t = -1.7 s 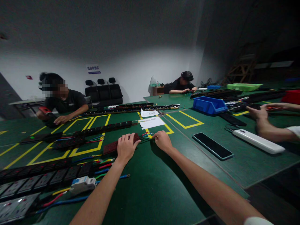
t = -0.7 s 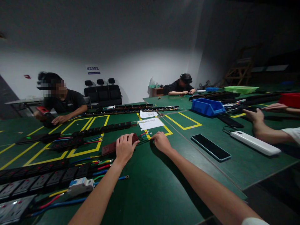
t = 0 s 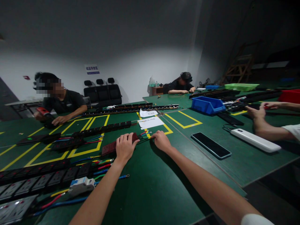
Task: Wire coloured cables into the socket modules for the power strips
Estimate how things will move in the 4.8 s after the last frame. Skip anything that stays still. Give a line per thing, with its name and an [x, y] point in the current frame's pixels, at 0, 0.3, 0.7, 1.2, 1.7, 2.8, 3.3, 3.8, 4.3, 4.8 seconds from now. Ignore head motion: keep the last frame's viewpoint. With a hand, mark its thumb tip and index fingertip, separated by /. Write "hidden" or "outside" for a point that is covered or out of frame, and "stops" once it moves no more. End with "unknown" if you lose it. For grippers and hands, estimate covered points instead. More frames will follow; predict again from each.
right hand: [156, 137]/[151, 138] [156, 137]/[151, 138] [158, 135]/[154, 136] [156, 136]/[151, 137] [149, 140]/[143, 140] [155, 135]/[151, 136] [156, 136]/[152, 136] [154, 137]/[150, 137] [143, 142]/[143, 138] [142, 144]/[141, 139]

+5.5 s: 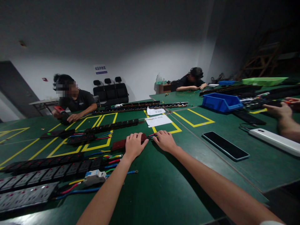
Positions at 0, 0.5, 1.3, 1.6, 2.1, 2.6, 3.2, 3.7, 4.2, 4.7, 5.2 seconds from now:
right hand: [153, 137]/[155, 136] [154, 137]/[155, 134] [151, 140]/[150, 134] [151, 140]/[150, 135] [151, 140]/[151, 135] [152, 140]/[151, 136] [154, 138]/[154, 137] [155, 137]/[155, 136] [160, 133]/[161, 134] [159, 137]/[160, 137] [159, 132]/[159, 133]

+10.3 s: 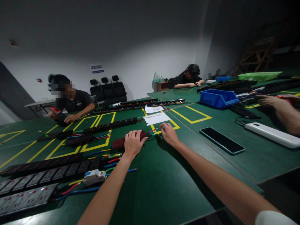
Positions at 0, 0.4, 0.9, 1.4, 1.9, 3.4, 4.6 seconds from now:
left hand: [147, 137]/[141, 131] [147, 137]/[141, 131] [147, 138]/[141, 132] [147, 138]/[141, 133] [147, 138]/[141, 132] [147, 136]/[140, 128] [141, 133]/[138, 130]
right hand: [162, 128]/[159, 128] [162, 131]/[158, 133] [159, 129]/[155, 128] [159, 130]/[156, 126] [157, 131]/[156, 133] [159, 126]/[159, 128] [155, 130]/[158, 135]

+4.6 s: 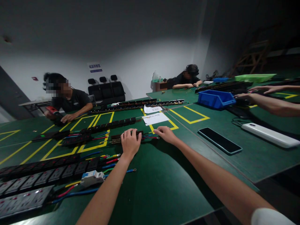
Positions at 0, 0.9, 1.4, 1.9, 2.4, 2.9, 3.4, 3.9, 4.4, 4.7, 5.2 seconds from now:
left hand: [140, 133]/[137, 130] [144, 137]/[140, 136] stops
right hand: [154, 130]/[157, 135] [156, 126]/[155, 128] [157, 128]/[161, 136] [161, 127]/[161, 132] [162, 126]/[161, 127] [160, 127]/[161, 134] [161, 126]/[160, 129] [159, 128]/[161, 135] [157, 128]/[160, 135] [161, 126]/[160, 129] [159, 127]/[160, 133]

